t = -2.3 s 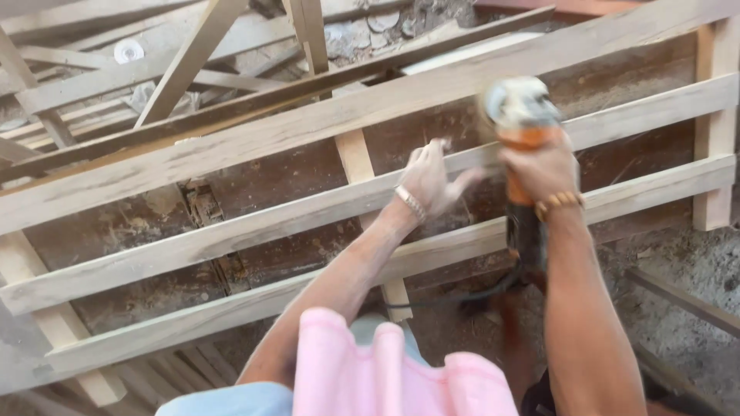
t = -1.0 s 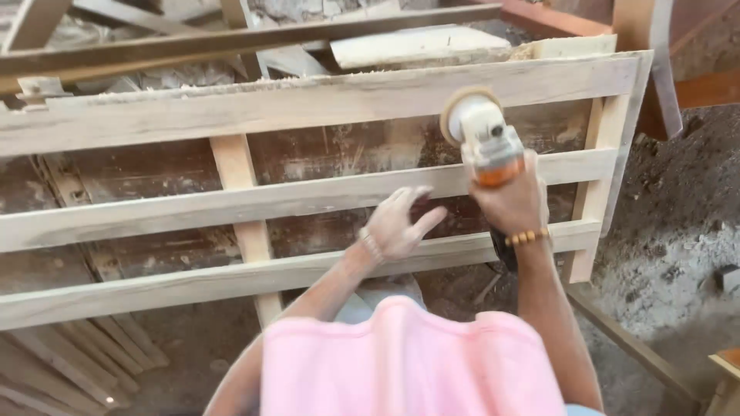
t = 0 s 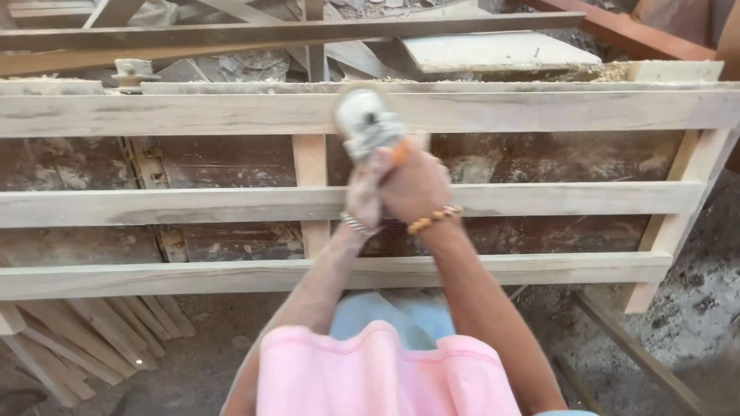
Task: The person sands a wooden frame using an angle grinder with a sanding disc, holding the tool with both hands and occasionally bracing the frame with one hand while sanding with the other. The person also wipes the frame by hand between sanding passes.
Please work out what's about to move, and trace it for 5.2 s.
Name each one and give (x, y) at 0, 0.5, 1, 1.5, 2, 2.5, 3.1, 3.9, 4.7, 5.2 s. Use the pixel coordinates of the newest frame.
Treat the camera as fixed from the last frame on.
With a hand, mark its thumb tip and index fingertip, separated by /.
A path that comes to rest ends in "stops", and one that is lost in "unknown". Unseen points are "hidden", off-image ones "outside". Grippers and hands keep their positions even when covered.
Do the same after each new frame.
orange angle grinder with sanding disc: (376, 136) (470, 156) (449, 142) (469, 156) (468, 143) (573, 148) (506, 141) (610, 150) (663, 161) (585, 154)
left hand: (380, 152)/(402, 147) (477, 166)/(479, 160) (458, 157)/(466, 145) (504, 167)/(505, 154) (478, 158)/(480, 143) (590, 167)/(582, 162) (512, 157)/(520, 148) (627, 165)/(609, 162) (679, 172)/(654, 170) (597, 172)/(591, 166)
right hand: (374, 163)/(402, 155) (444, 178)/(480, 173) (446, 169)/(479, 160) (472, 173)/(498, 166) (468, 163)/(493, 148) (542, 173)/(553, 161) (507, 166)/(531, 154) (598, 168)/(622, 165) (640, 169)/(653, 166) (592, 180)/(601, 166)

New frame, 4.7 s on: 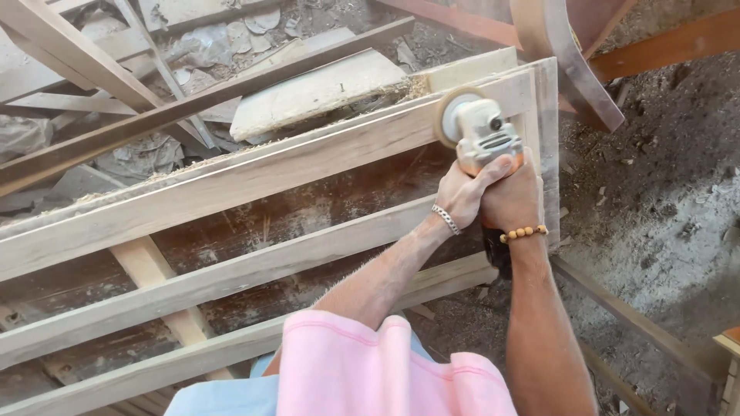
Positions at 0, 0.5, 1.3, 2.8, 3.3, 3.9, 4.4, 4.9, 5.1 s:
orange angle grinder with sanding disc: (488, 148) (388, 174) (401, 157) (518, 119) (489, 129) (507, 119) (481, 121) (524, 119) (429, 139)
left hand: (501, 160)/(494, 154) (398, 192)/(414, 176) (403, 171)/(416, 155) (528, 134)/(523, 144) (491, 149)/(487, 157) (514, 138)/(512, 151) (496, 136)/(501, 136) (549, 129)/(521, 139) (444, 152)/(444, 143)
right hand: (460, 168)/(481, 155) (400, 200)/(412, 179) (406, 178)/(433, 165) (500, 153)/(515, 141) (479, 156)/(488, 145) (495, 145)/(523, 141) (485, 150)/(489, 145) (499, 138)/(512, 124) (408, 165)/(434, 144)

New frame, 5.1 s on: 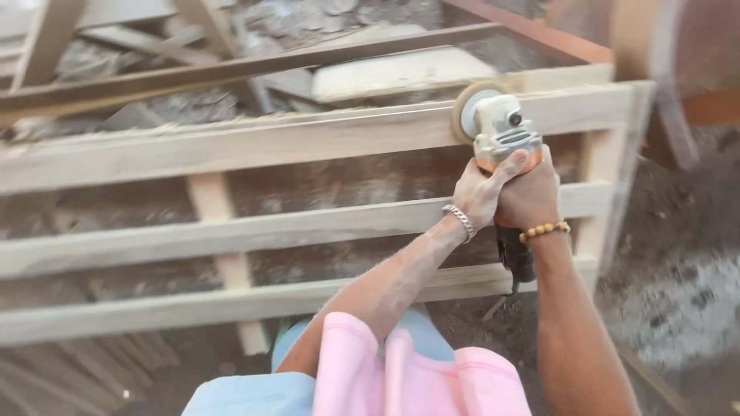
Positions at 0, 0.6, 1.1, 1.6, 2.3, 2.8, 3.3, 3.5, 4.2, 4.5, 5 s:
orange angle grinder with sanding disc: (505, 144) (166, 162) (512, 139) (694, 343) outside (694, 266) (689, 174) (693, 170) (684, 195) (695, 164) (673, 249)
pale slatted wooden frame: (225, 236) (225, 236) (225, 236) (341, 193) (347, 185) (389, 194) (392, 221) (390, 220) (391, 221) (390, 221) (397, 215)
left hand: (522, 157)/(515, 154) (154, 181)/(208, 153) (376, 206)/(372, 198) (464, 203)/(471, 174) (532, 205)/(534, 164) (541, 174)/(512, 182) (544, 190)/(518, 204) (547, 190)/(520, 204) (549, 191)/(521, 203) (549, 191)/(518, 204) (546, 185)/(515, 200)
right hand: (480, 165)/(508, 151) (162, 196)/(193, 165) (490, 170)/(517, 151) (662, 346)/(703, 354) outside (702, 265)/(670, 243) (709, 158)/(667, 153) (706, 155)/(664, 148) (699, 181)/(654, 169) (711, 157)/(662, 148) (687, 247)/(648, 234)

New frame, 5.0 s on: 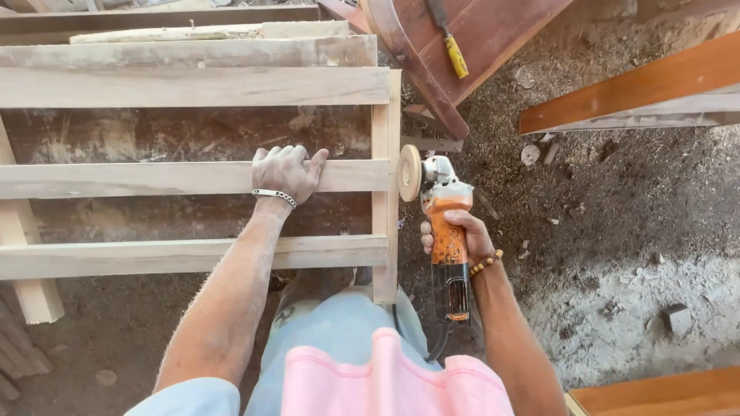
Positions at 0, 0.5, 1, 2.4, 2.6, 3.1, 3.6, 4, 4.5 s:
orange angle grinder with sanding disc: (445, 220) (436, 225) (435, 225) (423, 306) (422, 315) (426, 314) (468, 339) (504, 315) (501, 243)
pale slatted wooden frame: (191, 178) (195, 181) (197, 183) (204, 185) (202, 185) (208, 190) (217, 181) (223, 211) (307, 254)
left hand: (325, 153)/(302, 167) (325, 154)/(302, 169) (325, 155)/(302, 169) (373, 169)/(342, 151) (373, 169)/(343, 149) (375, 171)/(346, 154) (396, 249)/(377, 206) (401, 258)/(391, 239) (382, 266)/(379, 267)
right hand: (450, 216)/(429, 206) (433, 218)/(415, 209) (433, 218)/(415, 211) (422, 301)/(406, 287) (420, 311)/(405, 296) (424, 309)/(408, 296) (462, 345)/(458, 322) (482, 329)/(508, 303) (499, 266)/(517, 237)

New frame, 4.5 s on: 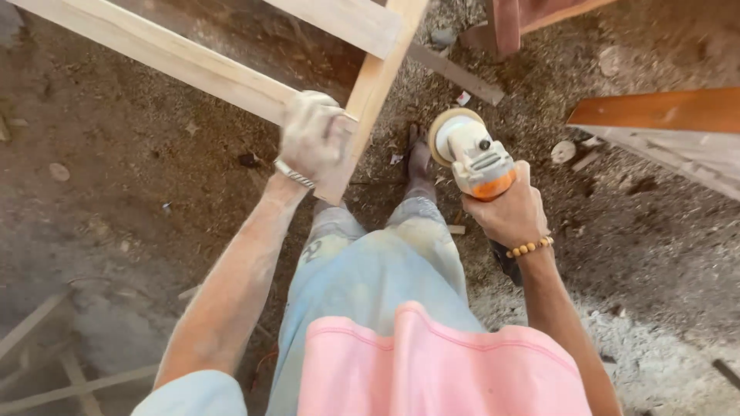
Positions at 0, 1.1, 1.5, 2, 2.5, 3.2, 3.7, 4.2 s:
orange angle grinder with sanding disc: (482, 173) (407, 163) (402, 158) (393, 148) (388, 154) (430, 236) (443, 221) (369, 144)
pale slatted wooden frame: (277, 58) (239, 36) (224, 29) (213, 22) (215, 25) (231, 21) (231, 21) (401, 32)
left hand: (348, 126)/(344, 126) (326, 114)/(317, 47) (326, 105)/(326, 49) (325, 95)/(324, 45) (329, 94)/(327, 45) (365, 112)/(340, 49) (352, 82)/(350, 86) (343, 49)/(323, 5)
right hand: (464, 195)/(503, 178) (408, 152)/(390, 140) (407, 144)/(388, 132) (391, 135)/(380, 125) (383, 142)/(375, 133) (420, 226)/(428, 208) (434, 249)/(477, 223) (375, 175)/(404, 144)

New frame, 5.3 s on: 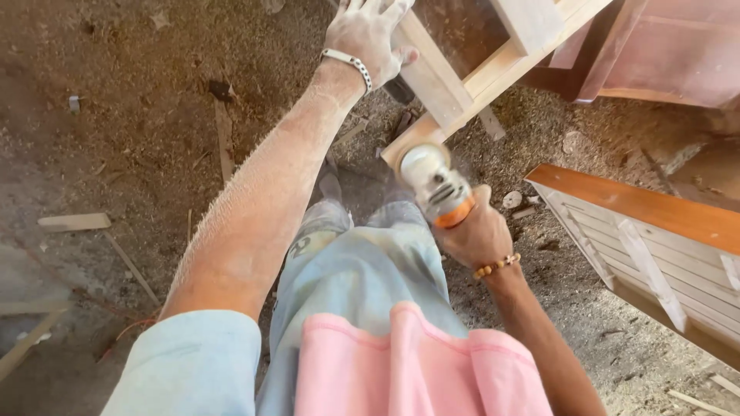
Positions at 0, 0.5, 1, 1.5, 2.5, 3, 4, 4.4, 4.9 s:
orange angle grinder with sanding disc: (442, 194) (425, 193) (424, 172) (405, 203) (439, 192) (478, 177) (501, 180) (485, 176) (458, 190)
pale slatted wooden frame: (480, 64) (479, 60) (477, 55) (466, 61) (462, 34) stops
left hand: (416, 55)/outside (411, 56)/outside (411, 46)/outside (402, 46)/outside (340, 116)/(337, 105) (490, 203)/(506, 192) (517, 208)/(522, 191) (502, 198)/(505, 175) (479, 217)/(488, 197)
right hand: (433, 223)/(469, 204) (422, 215)/(456, 195) (418, 210)/(451, 187) (405, 230)/(433, 207) (442, 215)/(471, 188) (475, 212)/(513, 186) (497, 232)/(531, 192) (485, 216)/(521, 175) (465, 229)/(497, 199)

